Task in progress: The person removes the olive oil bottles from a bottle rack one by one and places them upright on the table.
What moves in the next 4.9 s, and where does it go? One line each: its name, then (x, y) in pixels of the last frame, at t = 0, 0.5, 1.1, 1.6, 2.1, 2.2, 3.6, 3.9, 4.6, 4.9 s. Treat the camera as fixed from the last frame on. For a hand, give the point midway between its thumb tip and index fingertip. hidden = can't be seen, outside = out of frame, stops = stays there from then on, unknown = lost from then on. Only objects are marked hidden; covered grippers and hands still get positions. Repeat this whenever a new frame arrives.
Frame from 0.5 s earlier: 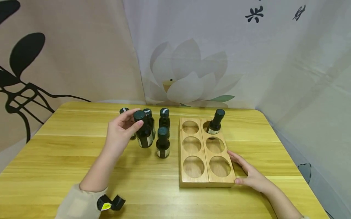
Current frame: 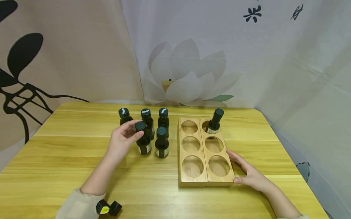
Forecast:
dark glass olive oil bottle: (215, 122) (215, 122) (215, 122) (215, 122) (215, 122) (215, 122) (216, 120) (215, 116) (203, 106) (188, 105)
left hand: (140, 126) (140, 129) (160, 119) (201, 119) (213, 111) (213, 110) (218, 105) (218, 97) (208, 83) (191, 82)

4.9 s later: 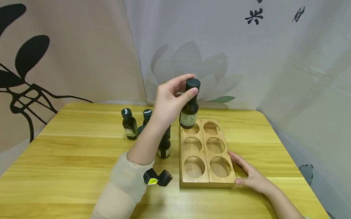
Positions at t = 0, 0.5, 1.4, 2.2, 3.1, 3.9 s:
dark glass olive oil bottle: (190, 106) (160, 106) (117, 113) (121, 134) (125, 142) (125, 143)
left hand: (193, 83) (159, 83) (111, 91) (113, 117) (118, 129) (101, 121)

